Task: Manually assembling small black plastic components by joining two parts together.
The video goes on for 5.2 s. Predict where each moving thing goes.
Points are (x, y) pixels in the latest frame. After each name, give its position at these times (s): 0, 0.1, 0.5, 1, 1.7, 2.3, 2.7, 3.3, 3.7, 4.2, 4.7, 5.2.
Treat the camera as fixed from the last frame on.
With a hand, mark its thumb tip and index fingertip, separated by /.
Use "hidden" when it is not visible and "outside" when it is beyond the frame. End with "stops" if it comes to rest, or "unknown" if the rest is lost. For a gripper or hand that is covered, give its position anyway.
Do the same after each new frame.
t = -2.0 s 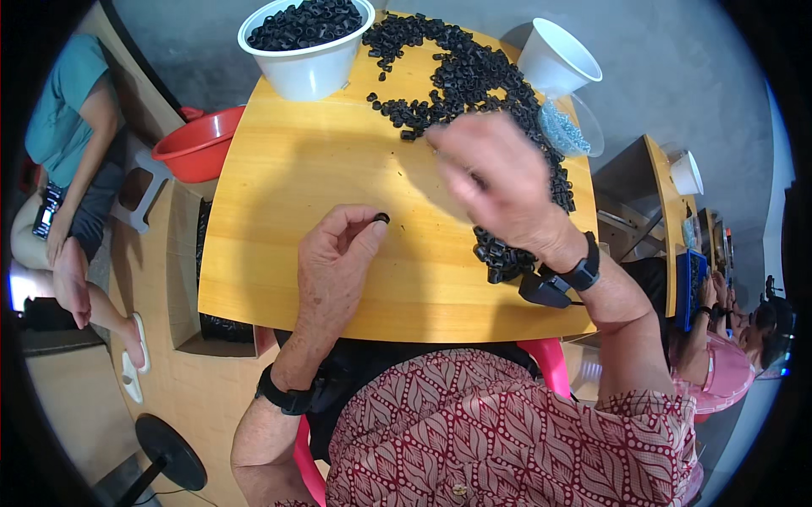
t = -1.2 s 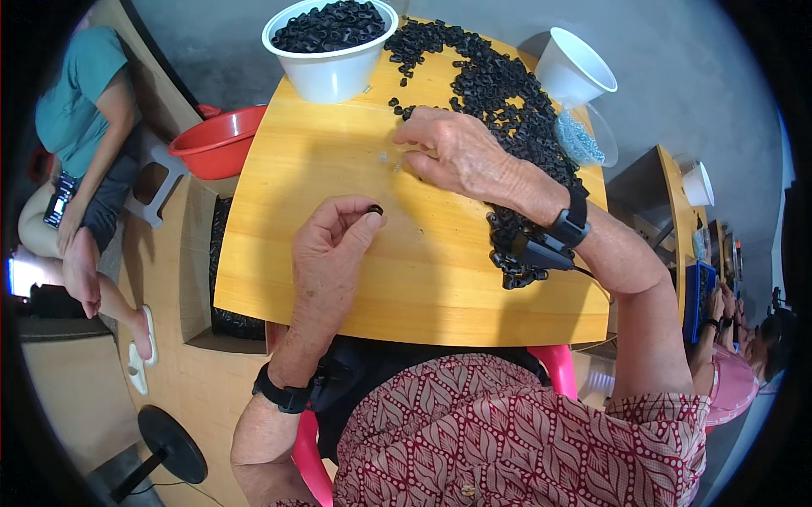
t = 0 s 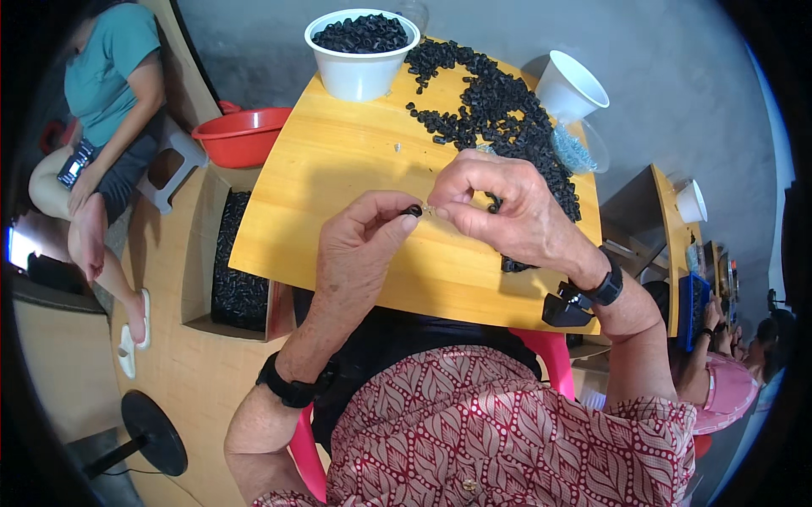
black plastic barrel: (412, 210) (418, 214) (422, 224) (409, 228) (407, 254) (402, 258) (400, 261) (398, 261) (375, 239) (408, 229) (458, 208) (459, 213)
small metal spring: (429, 209) (430, 213) (429, 226) hidden hidden hidden hidden hidden hidden hidden hidden hidden
small black plastic plunger: hidden hidden hidden hidden hidden hidden (402, 104) (397, 125) (391, 148) (419, 221) (479, 197) (475, 208)
left hand: (413, 220)/(416, 206) (415, 223)/(419, 209) (420, 232)/(420, 220) (417, 239)/(417, 225) (406, 257)/(408, 245) (400, 265)/(402, 251) (399, 270)/(402, 255) (397, 270)/(400, 254) (374, 248)/(376, 231) (405, 241)/(408, 220) (456, 220)/(458, 200) (460, 227)/(459, 203)
right hand: (448, 213)/(455, 209) (449, 216)/(451, 212) (442, 232)/(440, 221) (432, 253)/(427, 233) (431, 263)/(424, 244) (423, 94)/(425, 96) (418, 109)/(419, 106) (408, 105)/(411, 104) (399, 158)/(401, 151) (436, 232)/(431, 213) (492, 208)/(485, 188) (486, 218)/(485, 199)

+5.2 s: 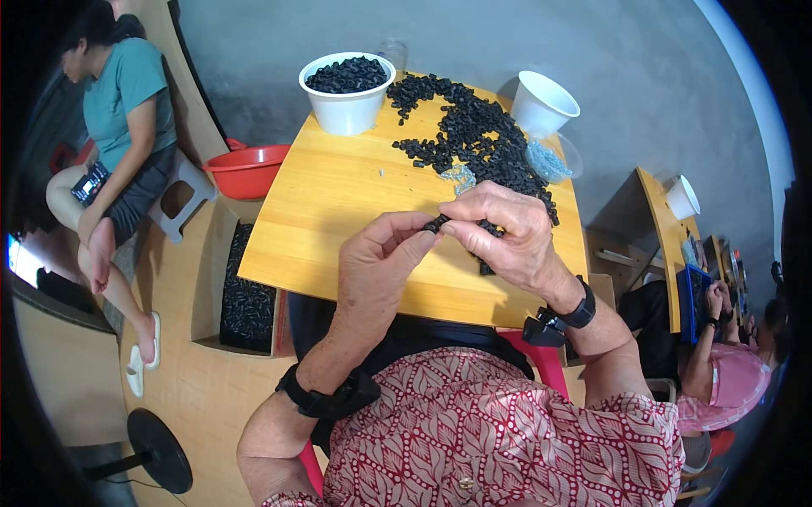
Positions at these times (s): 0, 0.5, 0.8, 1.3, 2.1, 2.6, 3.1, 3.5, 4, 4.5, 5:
black plastic barrel: (431, 227) (427, 232) (424, 229) (412, 217) (412, 228) (399, 213) (402, 223) (401, 225) (399, 219) (389, 230) (201, 225)
small black plastic plunger: (443, 221) (434, 229) (429, 229) hidden hidden hidden hidden hidden hidden hidden hidden
left hand: (432, 238)/(431, 218) (428, 238)/(427, 226) (424, 238)/(426, 224) (408, 223)/(413, 213) (411, 236)/(421, 229) (399, 220)/(407, 215) (403, 231)/(410, 226) (401, 230)/(411, 225) (383, 214)/(386, 200) (388, 234)/(388, 212) (190, 225)/(195, 211)
right hand: (452, 228)/(450, 212) (439, 240)/(441, 226) (435, 240)/(430, 222) (416, 243)/(425, 208) (418, 239)/(429, 228) (401, 233)/(410, 213) (406, 235)/(415, 219) (403, 238)/(415, 227) (404, 228)/(418, 220) (391, 245)/(400, 229) (316, 272)/(317, 255)

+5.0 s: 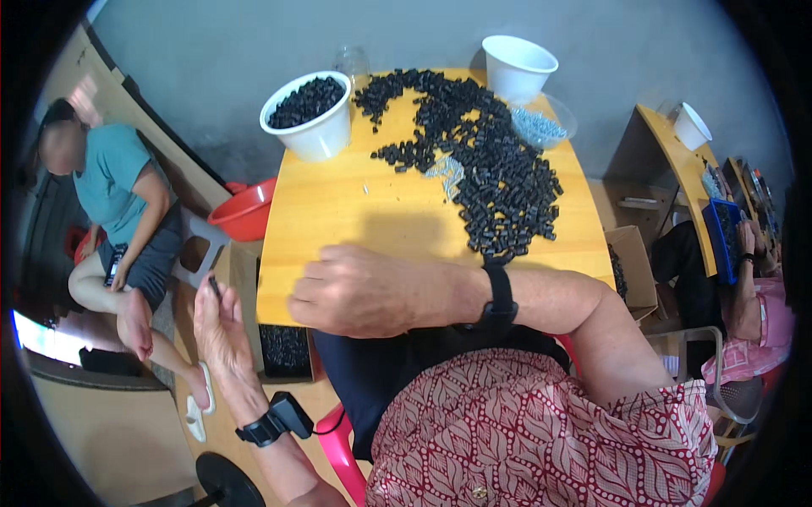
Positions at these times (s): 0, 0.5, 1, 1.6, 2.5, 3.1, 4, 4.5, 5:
black plastic barrel: (214, 286) (208, 315) hidden hidden hidden hidden hidden hidden hidden
pile of black plastic parts: (497, 177) (497, 177) (497, 177) (497, 177) (500, 182) (502, 186) (500, 190) stops
left hand: (204, 291)/(206, 275) (193, 315)/(205, 312) (213, 308)/(222, 305) (265, 275)/(268, 268) (345, 278)/(337, 261) (366, 294)/(345, 259) (378, 304)/(350, 269) (392, 313)/(366, 273) (379, 307)/(358, 266)
right hand: (316, 316)/(313, 301) (439, 273)/(442, 262) (476, 270)/(479, 260) (486, 278)/(470, 261) unknown

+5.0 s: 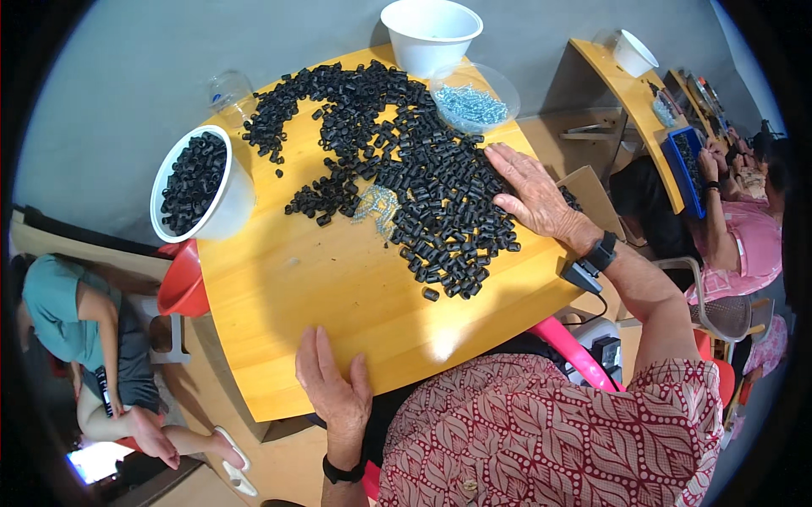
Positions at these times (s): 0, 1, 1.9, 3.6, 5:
pile of black plastic parts: (441, 203) (447, 195) (441, 197) (437, 207) (395, 218)
left hand: (356, 358)/(318, 333) (451, 327)/(425, 269) (473, 321)/(455, 263) (444, 283)/(430, 232) (410, 321)/(394, 283)
right hand: (495, 200)/(490, 150) (479, 192)/(481, 143) (480, 213)/(483, 157) (477, 228)/(480, 175) (462, 192)/(464, 147)

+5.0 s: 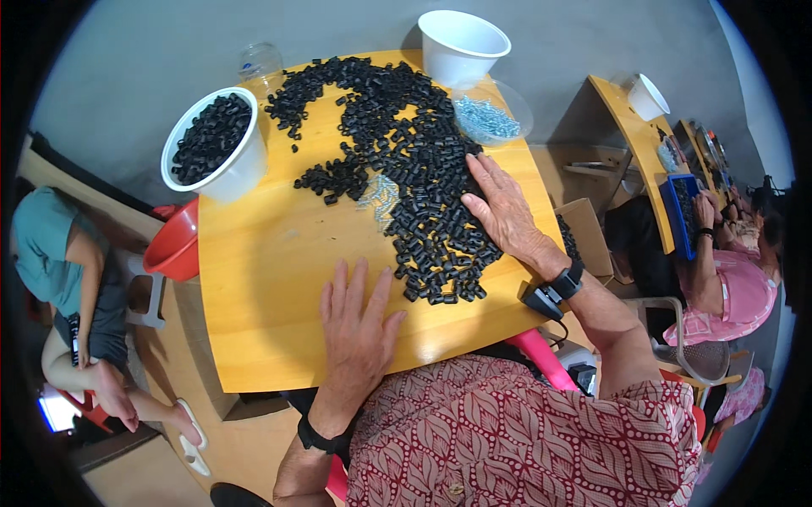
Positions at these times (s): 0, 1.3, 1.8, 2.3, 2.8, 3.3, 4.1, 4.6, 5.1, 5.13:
black plastic barrel: hidden (335, 196) (329, 256) (350, 283) (354, 293) stops
small metal spring: hidden hidden hidden hidden hidden hidden (353, 231) (347, 292) stops
left hand: (395, 316)/(385, 273) (336, 310)/(314, 278) (325, 299)/(314, 277) (341, 288)/(351, 277) (352, 298)/(358, 283) (349, 303)/(347, 293) (345, 300)/(342, 285) (350, 298)/(345, 283) stops
right hand: (465, 199)/(474, 157) (340, 199)/(342, 190) (339, 260)/(333, 247) (363, 295)/(351, 273) (371, 304)/(358, 288) (380, 218)/(381, 210) (363, 231)/(362, 224) (360, 293)/(353, 286) (356, 298)/(344, 287) (356, 298)/(343, 287)

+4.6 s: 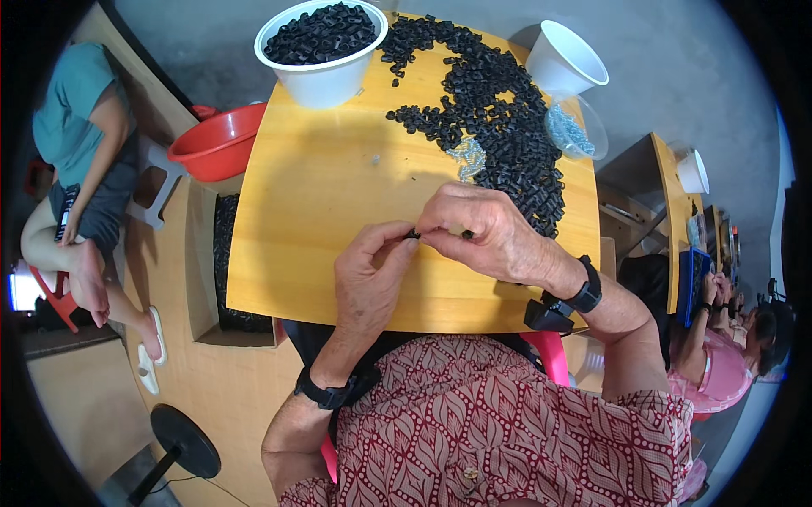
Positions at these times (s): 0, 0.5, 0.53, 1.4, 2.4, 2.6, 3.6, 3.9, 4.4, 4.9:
black plastic barrel: (411, 234) (410, 237) (411, 236) hidden (401, 223) (414, 228) (440, 220) (442, 221) (444, 220) (452, 221)
small black plastic plunger: hidden hidden hidden hidden (404, 200) (417, 209) (454, 213) (453, 216) (452, 215) (459, 215)
right hand: (431, 239)/(428, 229) (424, 242)/(417, 228) (424, 242)/(416, 227) (430, 112)/(428, 113) (412, 205)/(408, 200) (428, 217)/(418, 209) (463, 222)/(463, 211) stops

